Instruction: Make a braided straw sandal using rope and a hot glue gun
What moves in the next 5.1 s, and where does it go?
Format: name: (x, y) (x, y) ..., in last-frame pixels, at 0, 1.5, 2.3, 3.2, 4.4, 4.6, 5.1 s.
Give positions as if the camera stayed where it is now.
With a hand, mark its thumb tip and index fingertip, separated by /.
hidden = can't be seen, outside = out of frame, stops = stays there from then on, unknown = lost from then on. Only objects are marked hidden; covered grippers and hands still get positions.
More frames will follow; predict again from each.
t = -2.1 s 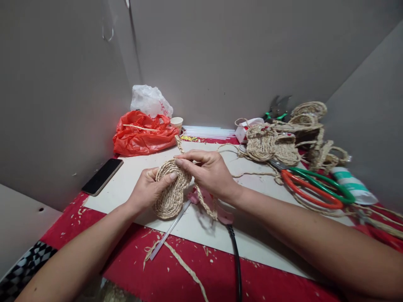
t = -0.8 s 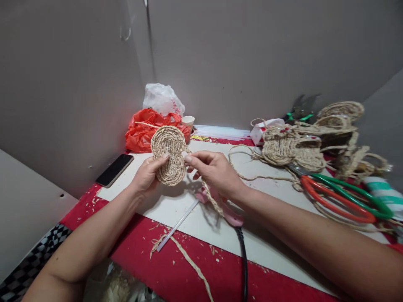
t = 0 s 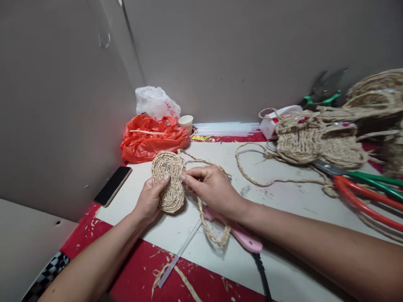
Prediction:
woven straw sandal sole: (169, 181) (165, 182) (168, 187) (159, 181) (156, 184) (158, 187) (171, 205)
long braided straw rope: (204, 220) (207, 223) (210, 224) (228, 230) (230, 249) (233, 255) (234, 256)
left hand: (171, 175)/(174, 176) (171, 181)/(173, 176) (177, 184)/(177, 180) (159, 175)/(165, 170) (153, 170)/(167, 172) (150, 170)/(165, 173) (166, 187)/(185, 192)
right hand: (180, 176)/(183, 189) (174, 180)/(176, 182) (180, 185)/(184, 193) (202, 186)/(191, 163) (202, 208)/(195, 186) (206, 207)/(199, 185) (198, 207)/(194, 199)

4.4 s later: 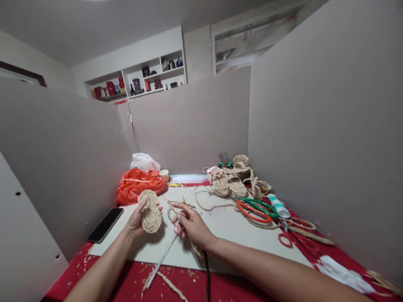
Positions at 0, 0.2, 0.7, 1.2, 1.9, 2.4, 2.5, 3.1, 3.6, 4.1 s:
woven straw sandal sole: (150, 211) (151, 212) (159, 218) (163, 223) (165, 227) (159, 219) (153, 214) (151, 217) (149, 212) (144, 214)
long braided straw rope: (192, 243) (194, 245) (193, 244) (191, 243) (182, 204) (195, 230) (198, 213) (192, 205) stops
left hand: (149, 200)/(157, 203) (147, 200)/(156, 203) (157, 205)/(167, 211) (167, 217)/(171, 214) (172, 222)/(172, 217) (164, 212)/(163, 209) (157, 208)/(155, 205) (152, 210)/(150, 207) (152, 208)/(151, 204) (148, 208)/(147, 204)
right hand: (176, 216)/(172, 207) (177, 214)/(174, 206) (173, 215)/(172, 215) (172, 219)/(174, 221) (175, 222)/(175, 230) (183, 208)/(178, 207) (194, 195)/(189, 191) (182, 244)/(176, 237) (192, 231)/(191, 214) (193, 231)/(190, 211)

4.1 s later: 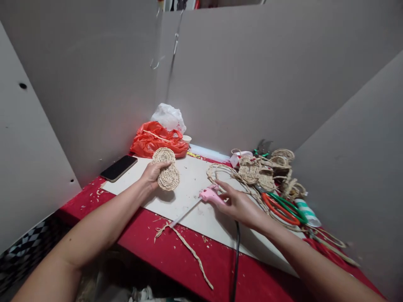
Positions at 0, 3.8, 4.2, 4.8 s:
woven straw sandal sole: (166, 169) (183, 182) (182, 181) (184, 186)
pink hot glue gun: (212, 196) (225, 193) (227, 190) (229, 185)
left hand: (172, 164)/(171, 159) (188, 176)/(190, 173) (188, 174)/(189, 171) (189, 177)/(192, 176)
right hand: (216, 201)/(214, 182) (210, 197)/(202, 182) unknown

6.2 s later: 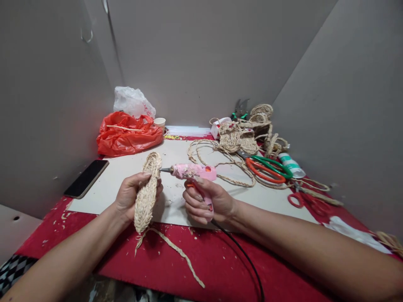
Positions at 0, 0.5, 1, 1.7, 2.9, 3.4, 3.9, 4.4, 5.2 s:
woven straw sandal sole: (147, 191) (143, 192) (143, 195) (130, 170) (148, 173) (149, 169) (179, 197) (191, 198) (181, 180)
pink hot glue gun: (194, 174) (190, 182) (191, 179) (187, 189) (208, 202) stops
left hand: (153, 177)/(157, 176) (147, 174)/(158, 173) (148, 175)/(160, 175) (130, 160)/(131, 158) (151, 175)/(145, 163) (148, 171)/(144, 163) (178, 192)/(174, 174) (194, 192)/(185, 173) (172, 173)/(172, 170)
right hand: (196, 178)/(203, 200) (191, 186)/(202, 208) (191, 182)/(198, 205) (185, 196)/(190, 193) (211, 160)/(215, 164) (203, 160)/(208, 169) (198, 170)/(193, 165) (197, 190)/(190, 174) (192, 172)/(189, 164)

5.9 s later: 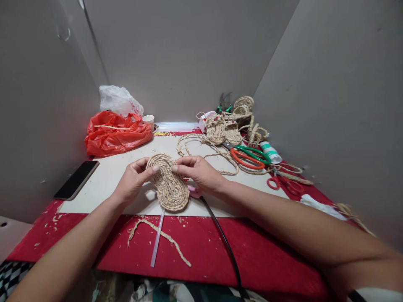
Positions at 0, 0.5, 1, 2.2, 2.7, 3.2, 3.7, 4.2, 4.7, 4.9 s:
woven straw sandal sole: (168, 182) (169, 190) (169, 190) (166, 194) (167, 198) (167, 194) (166, 195) (166, 198) (169, 197) (172, 201)
left hand: (160, 169)/(161, 166) (165, 174)/(164, 171) (164, 173)/(165, 172) (163, 170)/(163, 172) (166, 173)/(167, 176) (162, 169)/(163, 177) (167, 174)/(165, 174) (168, 174)/(164, 176) (162, 168)/(159, 175) (165, 171)/(161, 178)
right hand: (171, 172)/(173, 172) (168, 175)/(172, 173) (168, 173)/(173, 175) (163, 183)/(165, 182) (162, 186)/(166, 184) (164, 186)/(169, 185) (162, 186)/(169, 185) (163, 184)/(172, 189) (162, 186)/(170, 193) (161, 187)/(174, 193)

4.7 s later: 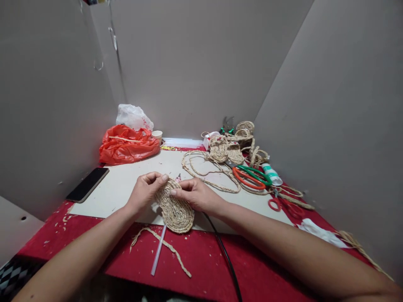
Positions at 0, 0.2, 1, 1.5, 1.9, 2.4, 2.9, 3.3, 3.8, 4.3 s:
woven straw sandal sole: (174, 206) (177, 209) (177, 213) (174, 200) (174, 205) (173, 192) (173, 192) (171, 194) (174, 179) (177, 177)
left hand: (170, 178)/(167, 184) (173, 181)/(168, 187) (173, 181)/(167, 189) (165, 173)/(168, 180) (175, 183)/(175, 187) (165, 172)/(169, 177) (168, 175)/(168, 183) (168, 175)/(166, 184) (161, 170)/(163, 178) (160, 172)/(161, 173)
right hand: (170, 194)/(175, 202) (169, 194)/(179, 203) (169, 189)/(186, 197) (169, 194)/(173, 201) (168, 199)/(179, 204) (172, 185)/(173, 191) (177, 179)/(178, 160) (175, 181)/(176, 163) (178, 180)/(174, 170) (179, 176)/(178, 175)

